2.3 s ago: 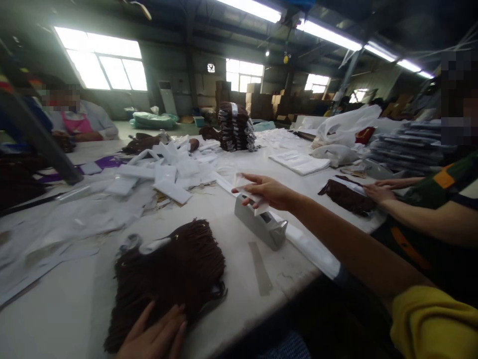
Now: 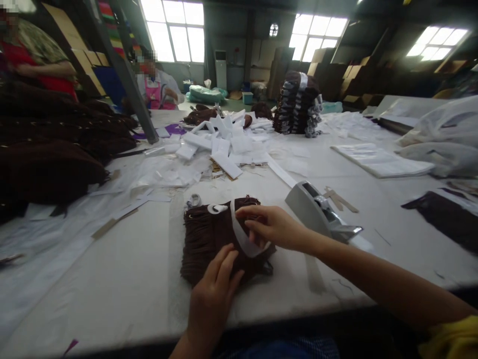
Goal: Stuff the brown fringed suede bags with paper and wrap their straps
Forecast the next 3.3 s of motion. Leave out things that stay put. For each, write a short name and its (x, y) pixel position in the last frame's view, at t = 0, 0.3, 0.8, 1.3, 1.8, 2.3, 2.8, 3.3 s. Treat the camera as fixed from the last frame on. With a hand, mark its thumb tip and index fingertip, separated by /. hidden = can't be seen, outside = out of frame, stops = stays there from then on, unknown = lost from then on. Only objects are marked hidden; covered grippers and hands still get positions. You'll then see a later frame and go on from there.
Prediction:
translucent white wrapping strip: (246, 239) (240, 224) (243, 234) (234, 241) (234, 240) (229, 249) (229, 248) (227, 254)
left hand: (236, 270)/(236, 254) (235, 260)/(245, 239) (234, 254)/(238, 231) (223, 259)/(232, 249) (224, 261)/(235, 252) (218, 258)/(219, 238) (222, 270)/(236, 261) (217, 272)/(237, 256)
right hand: (245, 223)/(236, 216) (243, 218)/(239, 215) (231, 221)/(221, 208) (245, 219)/(237, 220) (233, 222)/(239, 234) (222, 237)/(223, 238) (213, 226)/(213, 231) (210, 203)/(208, 203)

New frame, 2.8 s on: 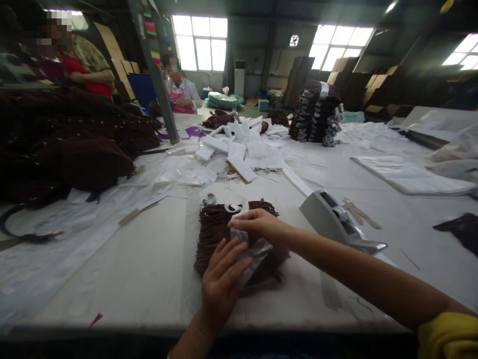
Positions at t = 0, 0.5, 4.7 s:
bundle of brown fringed suede: (238, 241) (238, 241) (231, 213)
translucent white wrapping strip: (245, 247) (242, 253) (227, 253)
left hand: (237, 268)/(252, 261) (232, 269)/(252, 256) (224, 247)/(220, 227)
right hand: (232, 224)/(230, 229) (226, 203)/(224, 203) (241, 222)/(235, 210)

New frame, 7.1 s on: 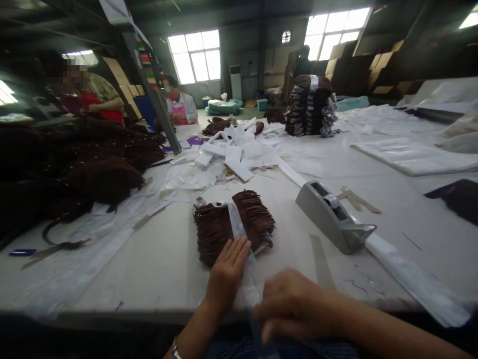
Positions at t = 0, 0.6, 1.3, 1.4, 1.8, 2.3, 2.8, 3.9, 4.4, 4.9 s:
translucent white wrapping strip: (243, 249) (234, 228) (229, 228) (227, 228) (221, 225) (221, 222) (237, 233) (235, 238) (237, 236) (242, 247)
left hand: (235, 261)/(250, 243) (239, 258)/(249, 245) (226, 262)/(240, 249) (216, 258)/(232, 241) (209, 252)/(218, 231) (212, 245)/(220, 226) (248, 276)/(260, 266) (233, 272)/(250, 256) (238, 273)/(254, 256) (241, 269)/(256, 250)
right hand: (263, 331)/(257, 323) (236, 214)/(222, 221) (230, 210)/(226, 206) (231, 207)/(231, 206) (228, 213)/(224, 210) (227, 213)/(221, 211) (240, 222)/(233, 224) (284, 303)/(259, 289) (261, 330)/(252, 326) outside/(264, 358)

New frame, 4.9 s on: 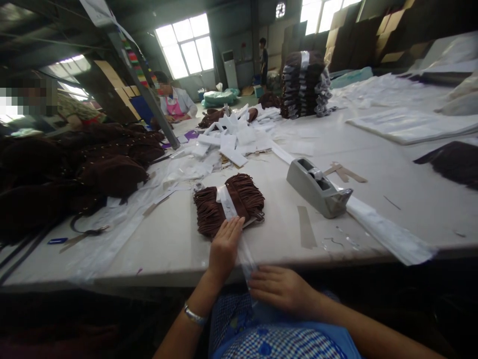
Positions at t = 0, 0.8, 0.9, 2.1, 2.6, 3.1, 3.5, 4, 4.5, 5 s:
translucent white wrapping strip: (233, 217) (239, 222) (239, 222) (229, 215) (230, 216) (231, 218) (232, 218) (226, 207) stops
left hand: (233, 235)/(244, 219) (240, 232)/(245, 222) (241, 231)/(245, 221) (233, 241)/(229, 226) (231, 238)/(228, 221) (229, 233)/(225, 216) (228, 235)/(226, 219) (231, 223)/(236, 213) (239, 228)/(238, 211) (242, 230)/(238, 213)
right hand: (262, 298)/(252, 294) (265, 308)/(256, 303) (267, 310)/(259, 304) (220, 196)/(223, 199) (224, 200)/(229, 202) (223, 199)/(227, 201) (225, 198)/(222, 184) (225, 197)/(219, 181) (238, 181)/(229, 173) (338, 179)/(335, 187)

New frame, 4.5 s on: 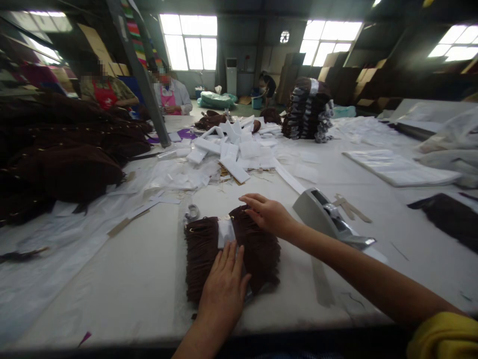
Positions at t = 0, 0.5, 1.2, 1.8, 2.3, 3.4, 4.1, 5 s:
translucent white wrapping strip: (226, 236) (234, 235) (236, 237) (234, 235) (219, 231) (218, 233) (246, 268) (246, 268)
piece of clear tape: hidden hidden (372, 247) (357, 253) (224, 216) (221, 222) hidden hidden
left hand: (242, 272)/(242, 248) (248, 277)/(241, 249) (247, 276)/(242, 249) (249, 278)/(242, 249) (242, 271)/(241, 248) (241, 273)/(241, 248) (245, 305)/(247, 272) (203, 305)/(208, 288)
right hand: (247, 211)/(237, 198) (363, 226)/(355, 232) (386, 253)/(376, 253) (373, 264)/(357, 261) (233, 230)/(236, 228) (226, 231)/(218, 214) (266, 308)/(254, 262) (291, 273)/(289, 273)

